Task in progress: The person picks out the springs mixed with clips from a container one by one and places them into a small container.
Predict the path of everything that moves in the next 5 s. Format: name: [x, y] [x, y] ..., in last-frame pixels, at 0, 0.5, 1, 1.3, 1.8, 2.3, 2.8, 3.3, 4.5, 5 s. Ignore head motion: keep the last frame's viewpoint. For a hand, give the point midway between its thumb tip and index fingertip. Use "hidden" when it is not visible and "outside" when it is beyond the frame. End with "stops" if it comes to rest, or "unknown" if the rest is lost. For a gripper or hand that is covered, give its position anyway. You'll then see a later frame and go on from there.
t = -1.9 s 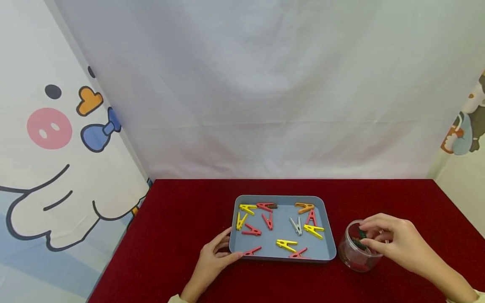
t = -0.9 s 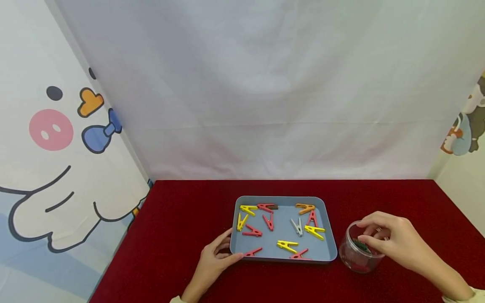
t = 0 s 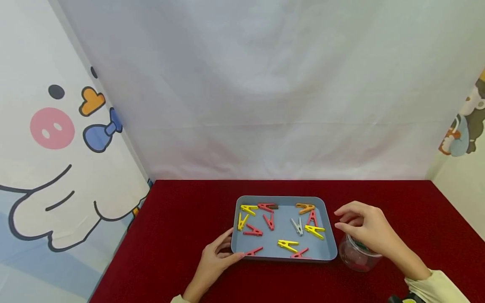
right hand: [326, 217] [317, 214] [308, 210] [302, 209] [294, 208] [290, 206] [285, 205] [280, 204] [273, 203] [270, 204]

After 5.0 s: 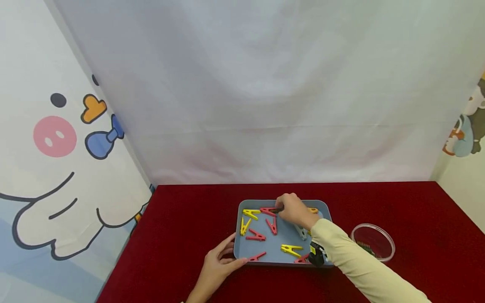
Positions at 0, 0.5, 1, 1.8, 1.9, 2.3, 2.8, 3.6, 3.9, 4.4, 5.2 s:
brown coil spring: [276, 210] [275, 210] [276, 211] [286, 210] [287, 210] [291, 211] [296, 212] [306, 215] [311, 216] [325, 219] [350, 223]
right hand: [273, 207] [275, 211] [276, 212] [282, 209] [283, 208] [287, 209] [292, 211] [302, 213] [308, 214] [320, 216] [342, 221]

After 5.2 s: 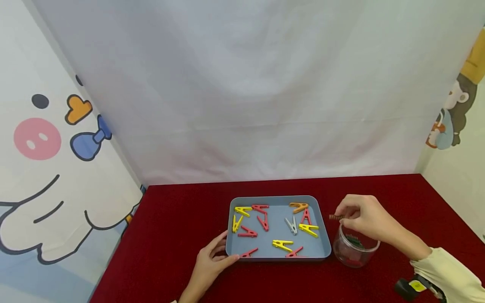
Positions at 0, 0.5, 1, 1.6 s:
brown coil spring: [336, 217] [346, 220] [352, 225] hidden
right hand: [330, 215] [340, 219] [345, 222] unknown

